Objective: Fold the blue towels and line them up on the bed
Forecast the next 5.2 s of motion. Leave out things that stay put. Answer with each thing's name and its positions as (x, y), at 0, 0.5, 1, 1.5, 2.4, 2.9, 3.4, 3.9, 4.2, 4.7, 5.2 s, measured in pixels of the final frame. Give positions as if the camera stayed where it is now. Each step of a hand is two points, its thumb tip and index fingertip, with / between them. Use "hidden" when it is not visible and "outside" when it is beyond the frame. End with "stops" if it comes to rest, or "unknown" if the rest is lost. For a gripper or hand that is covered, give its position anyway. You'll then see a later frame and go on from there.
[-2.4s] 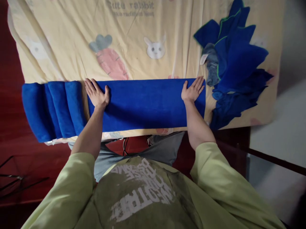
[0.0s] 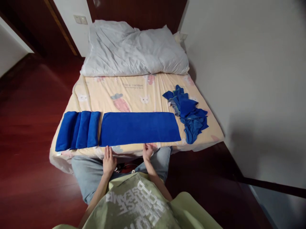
blue towel: (140, 128) (140, 128) (140, 128) (140, 128) (143, 128) (145, 126) (152, 103) (134, 96) (130, 97) (127, 96) (124, 93)
left hand: (114, 156)/(111, 146) (114, 156)/(110, 146) (112, 152)/(111, 146) (139, 114)/(139, 114) (144, 112)/(143, 111) (145, 106)/(144, 105) (129, 72)/(123, 73) (85, 57)/(81, 57) (80, 57)/(76, 57) (80, 59)/(77, 59) (78, 59)/(75, 57)
right hand: (144, 143)/(145, 144) (145, 141)/(146, 142) (147, 141)/(146, 146) (145, 141)/(143, 146) (145, 140)/(143, 146) (146, 135)/(145, 141) (181, 102)/(180, 106) (178, 68)/(178, 71) (176, 67)/(175, 69) (165, 71)/(166, 70) (157, 78)/(161, 70)

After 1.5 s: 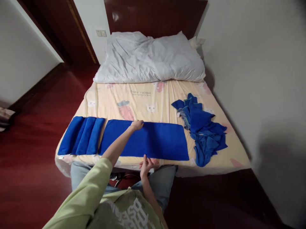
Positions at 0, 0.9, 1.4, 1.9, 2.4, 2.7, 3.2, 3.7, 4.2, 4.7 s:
blue towel: (146, 140) (146, 139) (146, 138) (152, 118) (128, 112) (124, 113) (121, 111) (119, 107) (124, 119) (134, 116)
left hand: (143, 124)/(142, 124) (148, 122)/(148, 120) (149, 116)/(148, 115) (125, 86)/(121, 86) (72, 74)/(73, 72) (67, 74)/(66, 73) (70, 74)/(70, 74) (71, 74)/(70, 72) (83, 92)/(84, 83) (93, 87)/(94, 81)
right hand: (145, 155)/(143, 161) (145, 155)/(143, 161) (143, 154)/(142, 159) (185, 124)/(185, 126) (177, 87)/(181, 87) (174, 85)/(176, 85) (161, 89)/(166, 85) (151, 97)/(160, 84) (158, 103)/(165, 100) (169, 109)/(180, 102)

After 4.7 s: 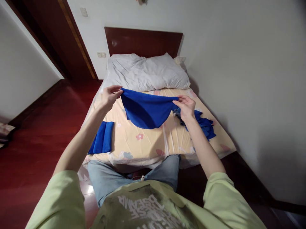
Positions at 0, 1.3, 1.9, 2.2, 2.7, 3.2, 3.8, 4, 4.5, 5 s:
blue towel: (147, 110) (145, 127) (145, 112) (144, 134) (145, 136) stops
left hand: (123, 91)/(121, 88) (127, 108)/(124, 106) (127, 121)/(126, 118) (130, 148)/(129, 148) (128, 149)/(127, 151) (128, 151)/(127, 152) (127, 153)/(125, 156) (128, 148)/(125, 153) (127, 144)/(127, 149) (129, 144)/(127, 149)
right hand: (172, 101)/(177, 97) (170, 109)/(173, 108) (164, 123)/(167, 121) (158, 147)/(160, 149) (161, 151)/(162, 153) (160, 152)/(161, 154) (161, 153)/(163, 155) (161, 138)/(160, 140) (157, 125)/(157, 125) (158, 124)/(159, 123)

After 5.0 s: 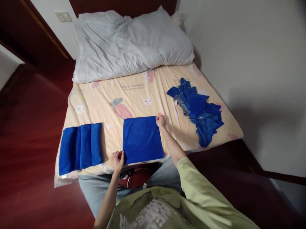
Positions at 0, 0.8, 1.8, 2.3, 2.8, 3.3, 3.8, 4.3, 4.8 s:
blue towel: (142, 139) (142, 139) (145, 145) stops
left hand: (123, 151)/(123, 156) (125, 159)/(124, 159) (127, 169)/(126, 173) (137, 141)/(134, 134) (128, 125)/(129, 123) (129, 127)/(131, 123) (140, 161)/(140, 152) (130, 169)/(136, 163) (127, 168)/(134, 164)
right hand: (157, 117)/(156, 116) (156, 145)/(157, 138) (168, 161)/(169, 160) (169, 160)/(170, 161) (169, 158)/(170, 159) (168, 158)/(169, 159) (164, 161)/(167, 155) (169, 161)/(163, 157) (169, 159)/(160, 158)

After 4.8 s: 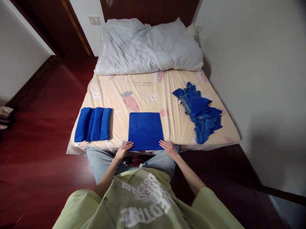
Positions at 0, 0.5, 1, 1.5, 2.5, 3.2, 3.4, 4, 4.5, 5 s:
left hand: (127, 148)/(134, 146) (127, 149)/(134, 146) (127, 148)/(133, 146) (128, 146)/(131, 143) (130, 137)/(129, 139) (129, 136)/(129, 138) (129, 136)/(129, 138) (129, 137)/(129, 139) (130, 142)/(134, 138) (131, 143)/(134, 137)
right hand: (165, 146)/(158, 145) (164, 147)/(158, 145) (165, 147)/(159, 146) (164, 145)/(160, 143) (162, 136)/(167, 140) (162, 134)/(164, 139) (161, 134)/(164, 139) (161, 135)/(163, 138) (161, 141)/(157, 138) (162, 142)/(158, 137)

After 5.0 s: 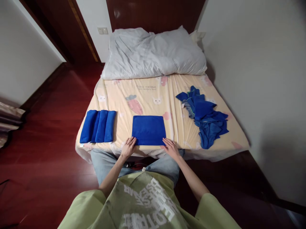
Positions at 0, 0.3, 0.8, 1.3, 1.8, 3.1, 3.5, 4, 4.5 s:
left hand: (134, 146)/(137, 140) (134, 144)/(138, 140) (130, 150)/(136, 146) (129, 148)/(134, 144) (132, 140)/(132, 140) (131, 138)/(131, 138) (133, 142)/(137, 140) (132, 142)/(137, 136) (130, 144)/(134, 140)
right hand: (165, 146)/(161, 140) (166, 144)/(160, 139) (167, 150)/(160, 146) (166, 147)/(162, 144) (165, 140)/(165, 143) (164, 137)/(164, 139) (164, 142)/(161, 139) (165, 143)/(160, 137) (166, 146)/(161, 140)

